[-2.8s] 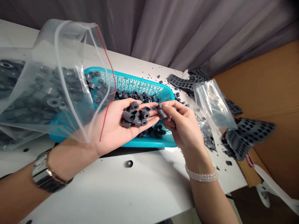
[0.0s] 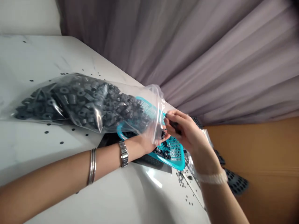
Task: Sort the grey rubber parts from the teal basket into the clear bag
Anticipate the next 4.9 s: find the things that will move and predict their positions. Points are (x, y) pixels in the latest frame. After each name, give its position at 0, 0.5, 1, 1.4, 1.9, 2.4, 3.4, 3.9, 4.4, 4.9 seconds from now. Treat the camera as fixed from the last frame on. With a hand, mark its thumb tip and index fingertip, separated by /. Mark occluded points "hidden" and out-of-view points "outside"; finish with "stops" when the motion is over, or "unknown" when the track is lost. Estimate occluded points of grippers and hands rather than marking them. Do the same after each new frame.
handful of grey rubber parts: (162, 134) (161, 133) (160, 132) (161, 134) (160, 134) (157, 135) stops
grey rubber sleeve: hidden hidden (167, 131) (177, 135) (179, 136) (177, 135) (170, 135) hidden hidden hidden
grey rubber sleeve: hidden hidden hidden hidden hidden hidden hidden hidden (165, 140) (174, 137)
left hand: (163, 122)/(161, 122) (166, 119)/(166, 122) (164, 123)/(166, 119) (164, 126)/(165, 123) (163, 125)/(167, 124) (163, 125)/(164, 123) (162, 132)/(161, 120) (163, 125)/(163, 124) (164, 124)/(165, 120) (163, 125)/(163, 119)
right hand: (166, 116)/(169, 120) (175, 104)/(170, 103) (168, 133)/(167, 130) (178, 137)/(178, 132) (180, 136)/(181, 135) (178, 137)/(180, 133) (170, 138)/(171, 129) (189, 141)/(188, 136) (168, 142)/(170, 137) (176, 139)/(175, 134)

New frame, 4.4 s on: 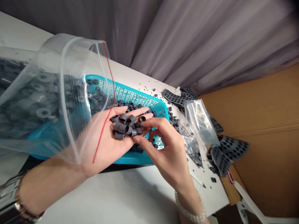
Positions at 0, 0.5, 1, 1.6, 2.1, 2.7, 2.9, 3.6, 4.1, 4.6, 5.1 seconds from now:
handful of grey rubber parts: (127, 126) (126, 126) (126, 125) (125, 125) (125, 124) (127, 126) (127, 126) (124, 125) (115, 126) (117, 122) (118, 123)
grey rubber sleeve: (139, 131) (148, 126) (151, 124) (151, 124) (154, 122) (163, 128) hidden hidden hidden hidden hidden
small bunch of grey rubber parts: hidden hidden hidden hidden hidden hidden hidden hidden (144, 128) (148, 121) (153, 124)
left hand: (130, 109)/(136, 101) (128, 111)/(134, 102) (129, 109)/(138, 104) (129, 108)/(139, 105) (128, 108)/(135, 104) (129, 108)/(141, 107) (129, 109)/(138, 105) (129, 110)/(141, 103) (131, 116)/(135, 96) (129, 115)/(135, 99) (129, 112)/(138, 98)
right hand: (138, 136)/(140, 127) (153, 126)/(150, 120) (151, 127)/(151, 120) (152, 125)/(153, 122) (160, 121)/(155, 119) (170, 114)/(166, 116) (157, 118)/(154, 116) (141, 117)/(137, 109) (131, 117)/(131, 116) (151, 112)/(146, 114) (158, 115)/(154, 114)

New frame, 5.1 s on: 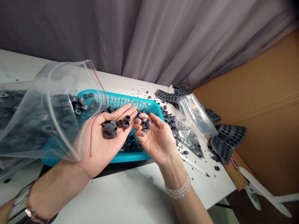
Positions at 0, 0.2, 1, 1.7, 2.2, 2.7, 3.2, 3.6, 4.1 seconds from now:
handful of grey rubber parts: (114, 128) (112, 127) (112, 127) (115, 128) (117, 131) (125, 130) (128, 131) (124, 129) (123, 129)
small bunch of grey rubber parts: (145, 124) (144, 124) (146, 125) (149, 128) (142, 139) (155, 130) (158, 129) (157, 131) (149, 133)
left hand: (121, 116)/(129, 103) (119, 116)/(127, 104) (116, 113)/(122, 104) (117, 113)/(127, 107) (121, 111)/(134, 106) (131, 117)/(140, 108) (133, 120)/(137, 110) (123, 113)/(128, 107) (122, 114)/(139, 109)
right hand: (149, 115)/(143, 115) (152, 115)/(139, 111) (154, 115)/(147, 113) (150, 113)/(144, 116) (117, 135)/(119, 126) (138, 123)/(135, 118) (141, 123)/(138, 122) (141, 125)/(139, 117) (133, 126)/(130, 121)

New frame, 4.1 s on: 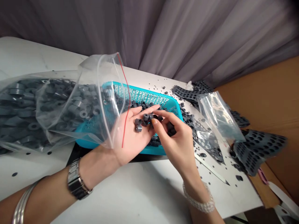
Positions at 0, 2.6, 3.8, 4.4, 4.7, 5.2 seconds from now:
handful of grey rubber parts: hidden (135, 121) (136, 114) (133, 110) (134, 111) (135, 113)
small bunch of grey rubber parts: hidden hidden hidden hidden (156, 116) (166, 115)
right hand: (154, 120)/(151, 115) (131, 135)/(128, 114) (157, 104)/(150, 102) (146, 112)/(145, 112) (152, 108)/(153, 110) (159, 100)/(160, 106)

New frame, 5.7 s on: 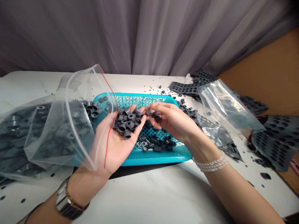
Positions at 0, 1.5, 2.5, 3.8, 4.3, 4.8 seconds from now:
small bunch of grey rubber parts: (156, 116) (181, 109) (164, 109) hidden hidden (158, 122)
left hand: (122, 113)/(125, 104) (124, 114)/(128, 107) (125, 113)/(133, 107) (126, 114)/(127, 105) stops
right hand: (148, 106)/(148, 111) (163, 107)/(160, 104) (166, 101)/(159, 102) (143, 115)/(146, 120) (143, 118)/(142, 123) (141, 127)/(140, 126)

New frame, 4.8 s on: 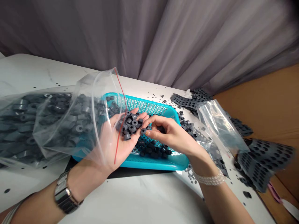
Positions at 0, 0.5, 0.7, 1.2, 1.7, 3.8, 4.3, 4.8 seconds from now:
handful of grey rubber parts: (131, 124) (132, 126) (132, 127) (131, 127) (131, 127) hidden (136, 131) (135, 132)
small bunch of grey rubber parts: (161, 129) (166, 120) (167, 128) (165, 129) (160, 131) hidden hidden hidden
right hand: (146, 131)/(144, 130) (176, 111)/(169, 114) (158, 110)/(163, 123) (146, 130)/(147, 124) (142, 129)/(142, 124) (152, 128)/(144, 119) (151, 125)/(143, 123) (148, 134)/(140, 124)

